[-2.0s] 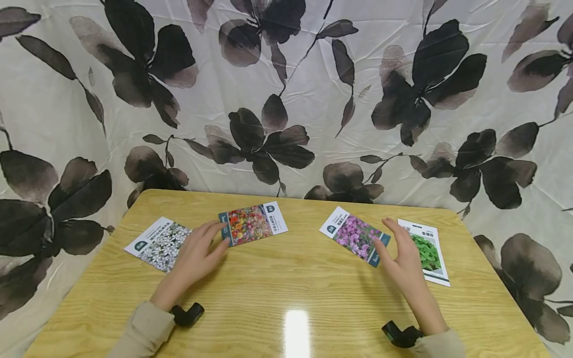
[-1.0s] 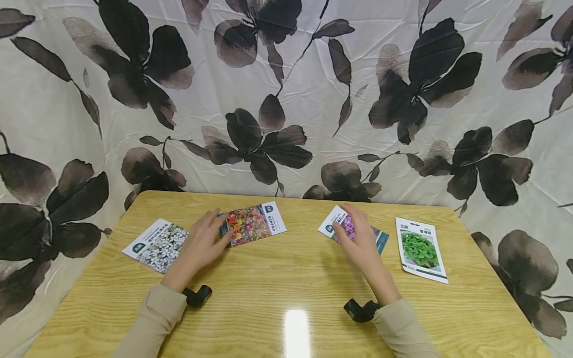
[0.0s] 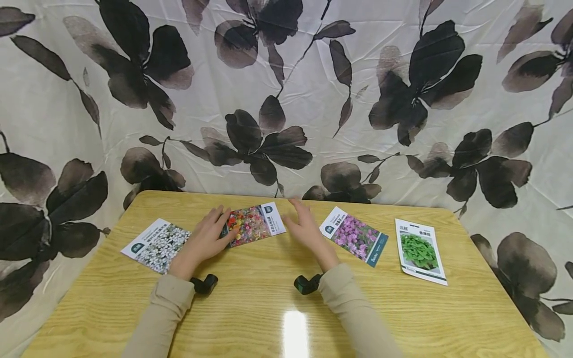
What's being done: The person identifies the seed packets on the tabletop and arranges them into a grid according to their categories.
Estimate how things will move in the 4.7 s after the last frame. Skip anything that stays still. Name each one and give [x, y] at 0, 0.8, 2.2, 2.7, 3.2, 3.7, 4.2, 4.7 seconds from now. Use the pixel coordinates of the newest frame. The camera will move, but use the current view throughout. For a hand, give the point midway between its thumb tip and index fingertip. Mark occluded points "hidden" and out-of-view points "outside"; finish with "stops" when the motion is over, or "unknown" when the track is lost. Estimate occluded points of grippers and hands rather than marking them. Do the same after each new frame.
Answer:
multicolored flower seed packet: [251, 225] [248, 225] [251, 229] [253, 234] [256, 238] [256, 239] [257, 241] [259, 243]
left hand: [227, 219] [229, 224] [234, 233] [238, 239] [238, 244] [238, 245] [239, 247] [242, 253]
right hand: [277, 206] [257, 224] [261, 229] [265, 230] [267, 231] [267, 237] stops

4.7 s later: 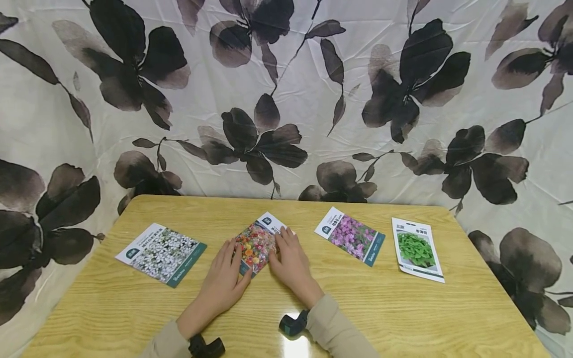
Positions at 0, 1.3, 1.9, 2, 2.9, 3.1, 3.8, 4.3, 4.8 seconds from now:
multicolored flower seed packet: [256, 245] [259, 246] [263, 246] [263, 246] [263, 246] [264, 247] [264, 246] [266, 244] [268, 240]
left hand: [239, 255] [242, 258] [247, 260] [247, 261] [254, 264] [254, 264] [253, 264] [259, 262] [264, 258]

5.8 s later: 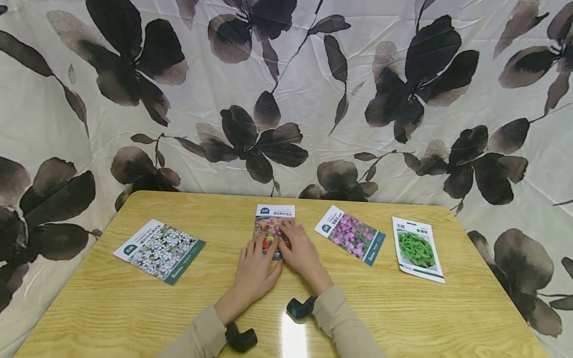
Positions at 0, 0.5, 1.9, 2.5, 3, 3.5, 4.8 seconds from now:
right hand: [271, 230] [271, 226] [268, 227] [274, 225] [290, 225] [315, 224] [336, 232]

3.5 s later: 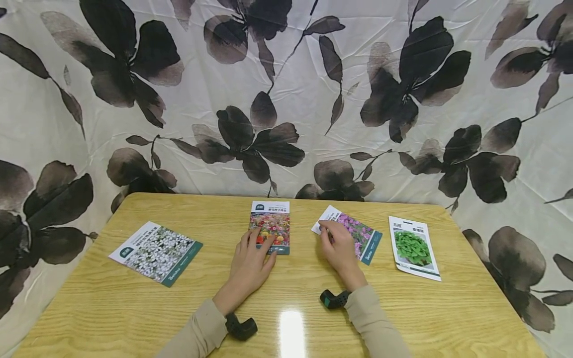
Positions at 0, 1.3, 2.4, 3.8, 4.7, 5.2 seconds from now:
purple flower seed packet: [346, 234] [347, 234] [345, 233] [336, 234] [333, 234] [331, 233]
right hand: [312, 224] [333, 232] [330, 230] [323, 231] [318, 231] [318, 234]

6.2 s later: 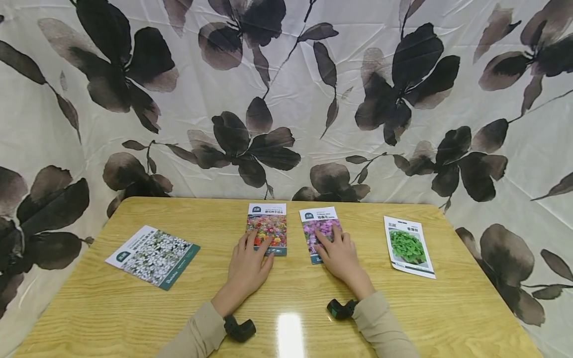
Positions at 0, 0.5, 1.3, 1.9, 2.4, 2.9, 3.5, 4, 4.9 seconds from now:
purple flower seed packet: [324, 234] [318, 233] [315, 230] stops
right hand: [306, 237] [299, 234] [295, 230] stops

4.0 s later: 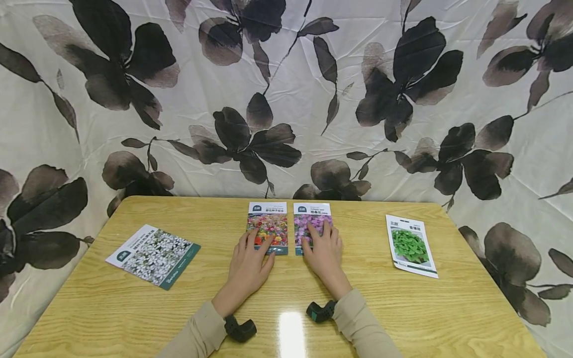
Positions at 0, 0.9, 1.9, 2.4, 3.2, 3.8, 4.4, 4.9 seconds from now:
left hand: [266, 242] [266, 242] [245, 241] [217, 247] [171, 249] [167, 242] [169, 246] [169, 249]
right hand: [297, 229] [298, 229] [311, 225] [332, 229] [385, 233] [391, 235] stops

